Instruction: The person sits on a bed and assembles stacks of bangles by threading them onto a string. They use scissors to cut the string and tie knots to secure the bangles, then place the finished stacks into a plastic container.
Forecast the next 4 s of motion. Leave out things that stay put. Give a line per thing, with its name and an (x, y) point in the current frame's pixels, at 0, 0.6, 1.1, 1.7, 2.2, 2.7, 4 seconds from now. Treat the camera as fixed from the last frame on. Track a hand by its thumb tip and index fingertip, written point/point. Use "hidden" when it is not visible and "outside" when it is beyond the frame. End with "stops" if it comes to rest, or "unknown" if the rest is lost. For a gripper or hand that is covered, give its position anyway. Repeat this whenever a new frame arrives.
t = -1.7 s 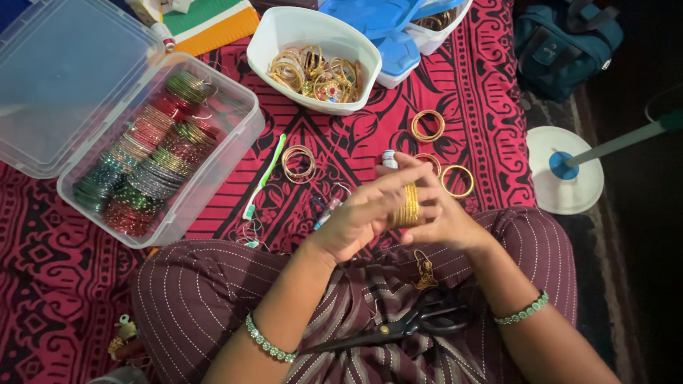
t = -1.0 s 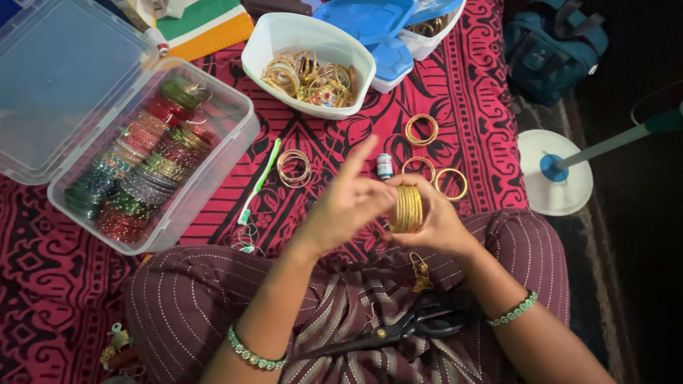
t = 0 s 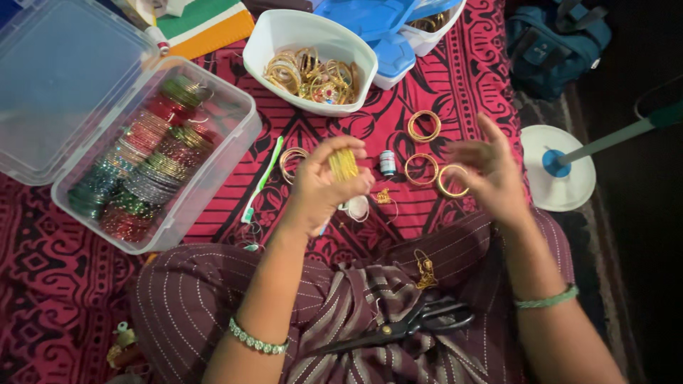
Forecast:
stack of gold bangles: (344, 166) (402, 209) (406, 211) (393, 204) (278, 180) (310, 202) (297, 187)
left hand: (369, 184)/(363, 145) (423, 228)/(358, 150) (417, 218)/(381, 150) (416, 221)/(419, 200) (292, 179)/(278, 189) (327, 184)/(330, 187) (308, 165)/(309, 170)
right hand: (451, 173)/(483, 119) (388, 239)/(384, 186) (391, 242)/(389, 188) (383, 237)/(414, 149) (428, 189)/(427, 182) (349, 196)/(354, 191) (422, 297)/(415, 285)

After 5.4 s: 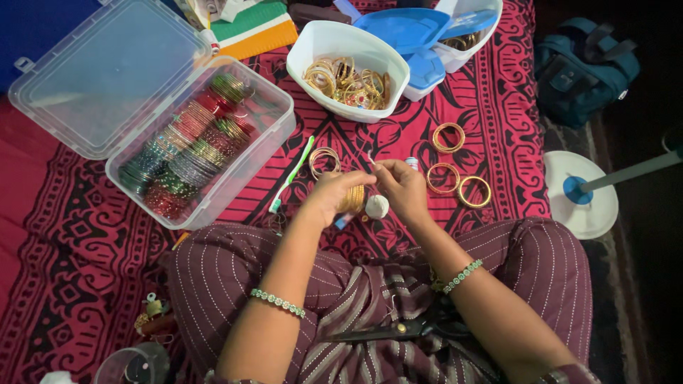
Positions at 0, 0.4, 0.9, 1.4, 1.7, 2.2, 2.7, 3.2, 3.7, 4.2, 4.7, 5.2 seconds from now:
stack of gold bangles: (353, 197) (354, 187) (351, 180) (331, 171) (324, 169) (316, 165) (312, 164) (314, 164) (312, 166) (306, 165) (321, 176) (389, 191)
black-handled scissors: (402, 330) (402, 330) (402, 330) (402, 330) (402, 330) (402, 322) (488, 248) (399, 227) (396, 214) (395, 213) (408, 296) (404, 295)
piece of white string: (371, 160) (371, 171) (367, 169) (360, 166) (351, 162) (344, 159) (342, 155) (345, 155) (346, 153) (339, 154) (346, 160) (411, 194)
left hand: (368, 176)/(367, 185) (362, 160)/(369, 164) (348, 152)/(367, 158) (327, 143)/(350, 149) (317, 139)/(341, 144) (309, 136)/(335, 139) (303, 133)/(331, 137) (307, 132)/(335, 136) (305, 134)/(334, 137) (298, 133)/(329, 135) (329, 145)/(345, 146) (409, 206)/(414, 183)
right hand: (378, 166)/(374, 168) (373, 168)/(376, 168) (372, 167)/(374, 167) (382, 174)/(380, 171) (445, 328)/(428, 302) (456, 317)/(437, 293) (518, 297)/(489, 291) (436, 230)/(401, 278) (421, 227)/(396, 257) (417, 230)/(397, 256) (446, 300)/(436, 269) (411, 222)/(415, 181)

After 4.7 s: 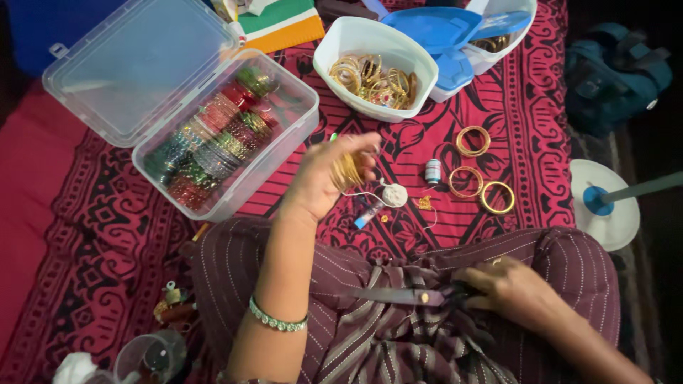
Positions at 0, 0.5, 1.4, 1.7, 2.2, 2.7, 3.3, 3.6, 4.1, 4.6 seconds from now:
stack of gold bangles: (346, 171) (413, 189) (425, 193) (426, 202) (427, 212) (432, 211) (415, 207) (419, 204) (403, 206) (414, 222)
piece of white string: (372, 156) (436, 194) (439, 213) (448, 243) (449, 248) (453, 242) (426, 205) (429, 204) (421, 202) (398, 226)
left hand: (355, 140)/(370, 142) (434, 205)/(439, 182) (436, 213)/(447, 184) (422, 251)/(446, 186) (411, 214)/(423, 208) (424, 212)/(416, 219) (406, 192)/(399, 198) (409, 180)/(407, 181) (411, 184)/(412, 183) (385, 214)/(386, 215)
right hand: (464, 304)/(455, 271) (436, 221)/(440, 181) (438, 197)/(430, 199) (437, 209)/(426, 214) (439, 210)/(423, 215) (435, 209)/(425, 212) (432, 211)/(430, 206) (436, 210)/(443, 212) (444, 201)/(432, 199) (442, 214)/(446, 219)

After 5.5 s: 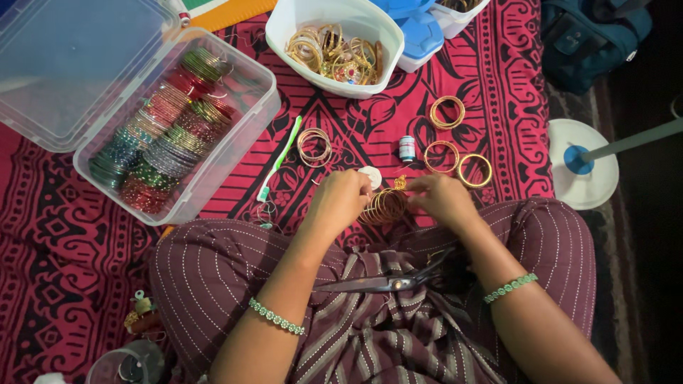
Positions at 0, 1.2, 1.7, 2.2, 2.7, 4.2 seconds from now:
stack of gold bangles: (383, 206) (390, 203) (389, 217) (380, 233) hidden hidden
piece of white string: (388, 191) (376, 199) (405, 188) (406, 213) hidden (421, 179)
left hand: (367, 197)/(368, 195) (366, 193)/(365, 190) (396, 201)/(398, 197) (398, 212)/(405, 211) (433, 226)/(418, 226) (420, 197)/(418, 186)
right hand: (411, 202)/(410, 188) (416, 186)/(413, 194) (419, 181)/(414, 182) (418, 219)/(409, 210) (421, 213)/(420, 218) (435, 194)/(428, 196)

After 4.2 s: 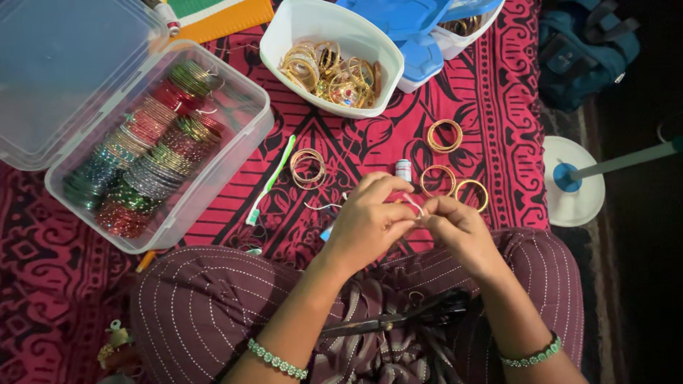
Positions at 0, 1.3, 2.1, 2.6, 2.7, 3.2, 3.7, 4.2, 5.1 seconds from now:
stack of gold bangles: hidden hidden (395, 219) (401, 242) (397, 239) (409, 249) (413, 246) (394, 251) (392, 250)
piece of white string: (415, 206) (421, 219) (413, 210) (412, 220) (414, 216) (408, 232) (420, 234) (402, 226) (411, 226)
left hand: (414, 227)/(413, 216) (417, 225)/(411, 211) (395, 204)/(393, 196) (396, 212)/(400, 217) (395, 207)/(398, 212) (408, 229)/(411, 234) (408, 238)/(411, 243) (410, 232)/(408, 237) (397, 223)/(400, 223)
right hand: (428, 219)/(421, 220) (434, 209)/(427, 216) (439, 218)/(435, 220) (435, 214)/(423, 214) (437, 213)/(429, 208) (415, 264)/(396, 190) (400, 267)/(391, 219) (377, 277)/(373, 217) (399, 274)/(379, 198)

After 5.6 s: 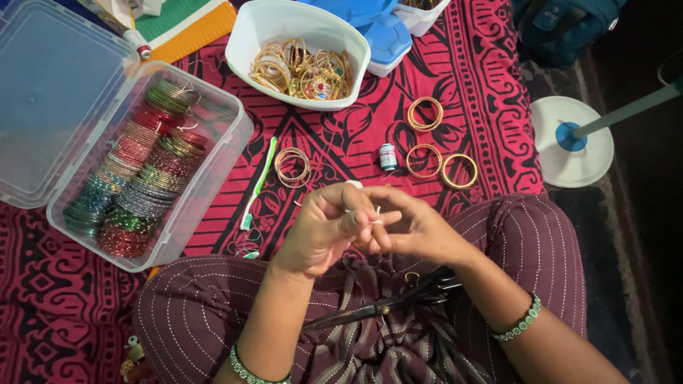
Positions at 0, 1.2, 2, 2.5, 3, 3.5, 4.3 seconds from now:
stack of gold bangles: (365, 241) hidden (386, 236) (381, 234) (386, 230) (373, 207) (384, 204)
piece of white string: (378, 218) (391, 208) (388, 213) (391, 206) (384, 203) (379, 202) (389, 202)
left hand: (358, 217)/(361, 222) (373, 210)/(375, 215) (372, 198)/(374, 198) (371, 205)/(375, 203) (369, 203)/(375, 202) (367, 198)/(360, 206) (383, 210)/(374, 199)
right hand: (374, 241)/(357, 192) (410, 198)/(407, 202) (422, 195)/(416, 197) (424, 199)/(418, 200) (429, 194)/(423, 197) (400, 179)/(394, 185) (401, 193)/(399, 188)

